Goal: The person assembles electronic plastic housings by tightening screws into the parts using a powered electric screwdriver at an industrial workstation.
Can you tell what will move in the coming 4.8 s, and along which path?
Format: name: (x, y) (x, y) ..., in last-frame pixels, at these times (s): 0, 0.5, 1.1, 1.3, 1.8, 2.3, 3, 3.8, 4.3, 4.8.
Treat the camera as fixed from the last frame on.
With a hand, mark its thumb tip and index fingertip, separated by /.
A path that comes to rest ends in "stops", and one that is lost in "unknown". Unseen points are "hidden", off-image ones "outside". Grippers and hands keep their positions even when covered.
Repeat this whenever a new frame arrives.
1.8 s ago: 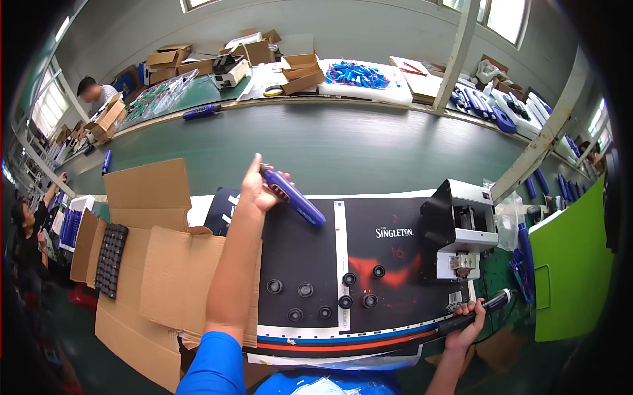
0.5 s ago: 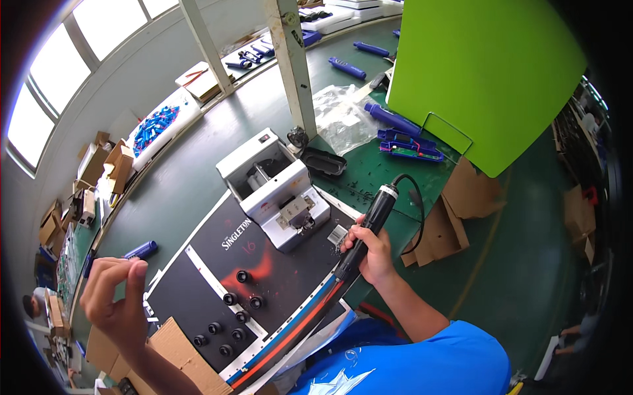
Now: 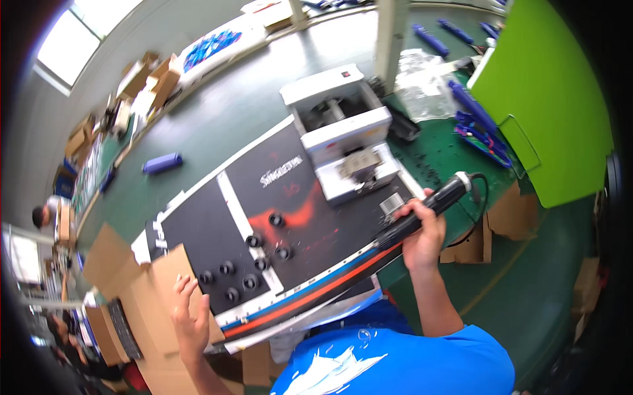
black electric screwdriver: (423, 211) (448, 235) (398, 262) (339, 248) (335, 241) (328, 237) stops
small black plastic tray: (402, 124) (402, 124) (402, 124) (402, 124) (402, 124) (402, 124) (392, 99) (381, 102) (383, 102) (388, 104)
bunch of small black screws: (427, 164) (427, 164) (427, 164) (427, 164) (427, 164) (427, 164) (427, 164) (427, 164) (418, 173) (419, 153)
left hand: (204, 300)/(195, 285) (236, 309)/(225, 298) (350, 269)/(359, 245) (323, 239)/(331, 228) (355, 244)/(374, 229) (423, 192)/(404, 159) (389, 119)/(353, 107) (407, 136)/(376, 116) (429, 152)/(397, 131) (431, 141)/(413, 116)
right hand: (419, 205)/(424, 189) (458, 220)/(457, 214) (377, 273)/(384, 241) (327, 323)/(324, 291) (466, 232)/(472, 225) (490, 185)/(494, 185) (414, 283)/(415, 282) (428, 248)/(427, 245) (415, 264)/(413, 261) (429, 235)/(420, 227)

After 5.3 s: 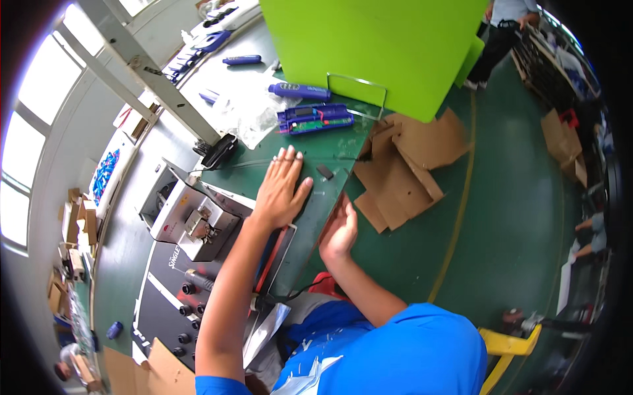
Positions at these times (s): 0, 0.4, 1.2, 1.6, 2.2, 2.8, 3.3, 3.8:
bunch of small black screws: (284, 188) (293, 194) (320, 226) (331, 237) (333, 241) (391, 231) (162, 178) (120, 189)
left hand: (310, 181)/(301, 153) (314, 186)/(305, 161) (330, 220)/(308, 189) (345, 245)/(333, 208) (365, 260)/(362, 228) (373, 291)/(377, 273) (309, 343)/(314, 322) (268, 341)/(267, 322)
right hand: (344, 204)/(331, 189) (344, 213)/(328, 200) (339, 207)/(324, 192) (349, 211)/(332, 193) (430, 238)/(419, 236) (396, 199)/(393, 217) (174, 126)/(199, 148) (136, 154)/(134, 162)

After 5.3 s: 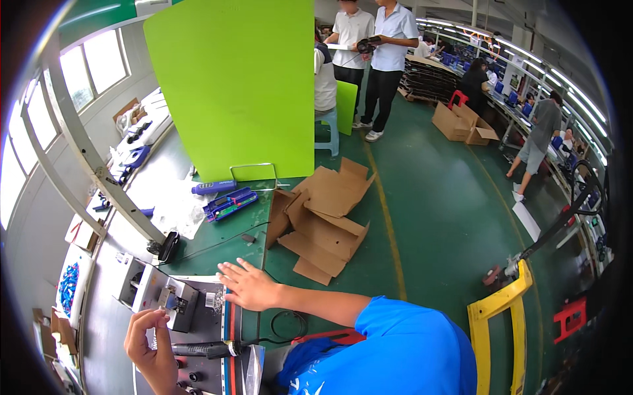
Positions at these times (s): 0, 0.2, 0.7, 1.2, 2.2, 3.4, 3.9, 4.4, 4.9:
left hand: (159, 321)/(160, 318) (155, 327)/(155, 322) (139, 332)/(138, 326) (236, 266)/(211, 257) (247, 312)/(217, 317) (275, 277)/(253, 275) (306, 332)/(302, 324) (272, 377)/(279, 364) outside/(285, 392)
right hand: (226, 299)/(219, 278) (225, 291)/(220, 272) (242, 238)/(236, 235) (267, 277)/(248, 281) (264, 291)/(256, 308) (273, 278)/(262, 286) (292, 260)/(290, 271) (125, 242)/(123, 248) (124, 265)/(101, 255)

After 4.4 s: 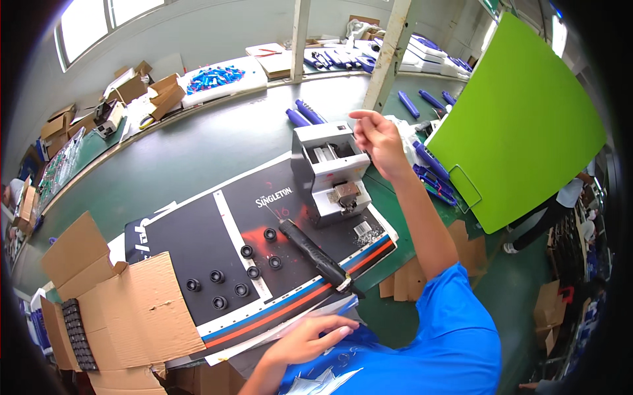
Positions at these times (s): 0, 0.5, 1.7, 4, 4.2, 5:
black electric screwdriver: (315, 255) (315, 255) (337, 264) (404, 153) (394, 149) (441, 203)
blue plastic housing: (298, 118) (298, 118) (298, 118) (153, 186) (148, 188) (214, 187)
left hand: (345, 331)/(354, 326) (304, 351)/(318, 344) (327, 269)/(333, 258) (154, 179)/(156, 164) (148, 181)/(151, 161) (187, 167)/(209, 159)
right hand: (366, 120)/(353, 119) (339, 129)/(326, 97) (377, 288)/(388, 272) (407, 152)/(396, 124) (388, 146)/(385, 127) (504, 202)/(464, 150)

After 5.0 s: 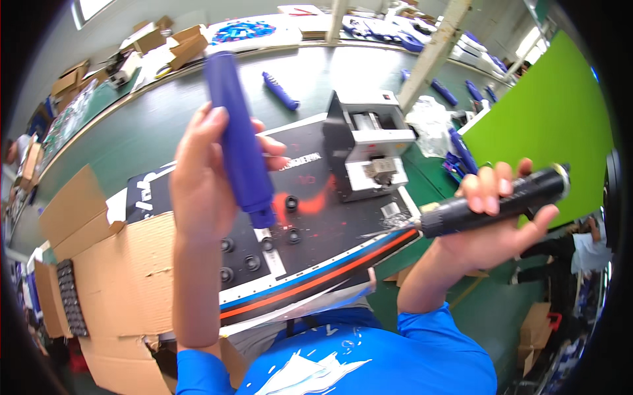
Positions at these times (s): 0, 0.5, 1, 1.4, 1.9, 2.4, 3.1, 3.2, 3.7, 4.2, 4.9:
black electric screwdriver: (492, 202) (489, 241) (464, 246) (460, 264) (458, 249) (409, 239) (410, 239) (409, 238) (410, 240) (487, 189) (398, 189)
blue plastic housing: (240, 140) (254, 160) (256, 164) (261, 173) (256, 153) (282, 151) (287, 157) (293, 162) (303, 167) (307, 179) (274, 179)
black round end cap: (291, 202) (291, 202) (291, 202) (291, 202) (291, 202) (291, 202) (291, 202) (291, 202) (299, 204) (294, 217) (294, 216)
left hand: (214, 109)/(243, 104) (220, 121)/(272, 109) (218, 128)/(274, 111) (224, 135)/(282, 117) (234, 120)/(265, 113) (271, 126)/(278, 126) (278, 138)/(278, 135) (282, 150)/(283, 140) (287, 163)/(288, 155) (302, 182)/(295, 180) (278, 165)/(275, 164)
right hand: (552, 219)/(530, 154) (560, 288)/(555, 194) (539, 311)/(537, 197) (528, 329)/(534, 217) (494, 254)/(486, 213) (411, 230)/(412, 215) (411, 230)/(413, 215) (411, 229)/(414, 215) (412, 231)/(415, 216) (440, 185)/(467, 149) (364, 171)/(382, 163)

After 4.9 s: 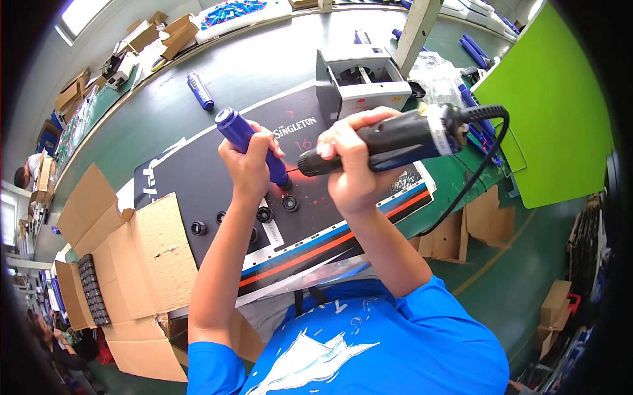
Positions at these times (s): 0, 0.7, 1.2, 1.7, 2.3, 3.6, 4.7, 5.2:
black electric screwdriver: (386, 143) (337, 174) (235, 29) (197, 114) (353, 23) (456, 82) (481, 209) (461, 224)
blue plastic housing: (251, 146) (249, 145) (264, 146) (266, 160) (271, 132) (203, 78) stops
blue plastic housing: (201, 91) (201, 91) (201, 91) (201, 91) (201, 91) (111, 147) (233, 127) (254, 132)
black round end cap: (285, 184) (285, 185) hidden hidden (282, 184) (147, 121) stops
left hand: (264, 133)/(263, 133) (261, 132)/(261, 133) (290, 148)/(288, 149) (294, 148)/(289, 148) (285, 115)/(274, 119) (51, 169)/(77, 126) (171, 91)/(205, 89) (245, 89)/(240, 83)
right hand: (343, 126)/(364, 116) (295, 152)/(316, 140) (206, 60)/(227, 36) (196, 106)/(185, 103) (290, 25)/(313, 10) (435, 65)/(445, 56) (577, 276)/(567, 161) (555, 309)/(555, 185)

